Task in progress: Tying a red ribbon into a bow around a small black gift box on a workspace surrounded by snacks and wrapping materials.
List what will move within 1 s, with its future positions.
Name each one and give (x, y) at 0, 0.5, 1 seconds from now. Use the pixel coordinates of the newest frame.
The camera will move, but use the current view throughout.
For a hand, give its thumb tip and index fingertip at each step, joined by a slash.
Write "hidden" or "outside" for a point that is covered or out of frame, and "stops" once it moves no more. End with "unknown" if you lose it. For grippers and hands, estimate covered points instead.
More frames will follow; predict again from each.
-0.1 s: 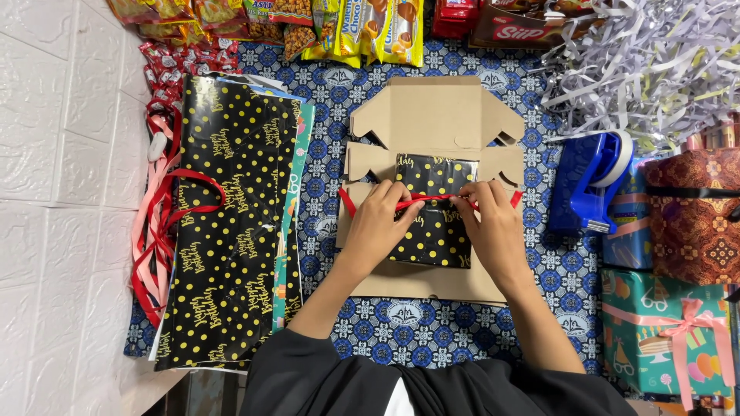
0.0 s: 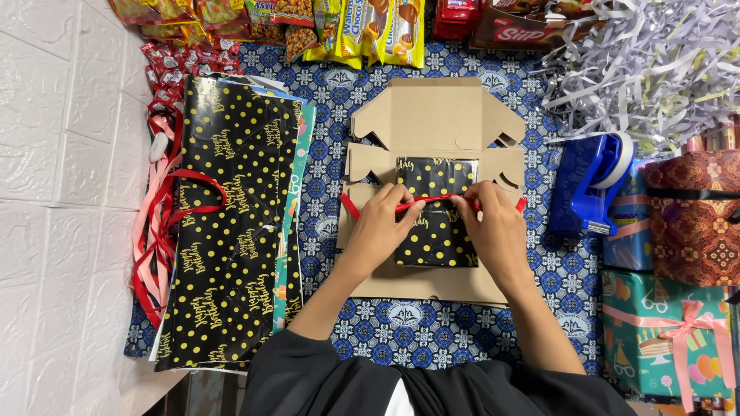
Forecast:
left hand: (420, 205)/(407, 210) (426, 207)/(428, 205) (418, 203)/(415, 201)
right hand: (455, 198)/(471, 199) (445, 203)/(457, 201) (448, 203)/(455, 206)

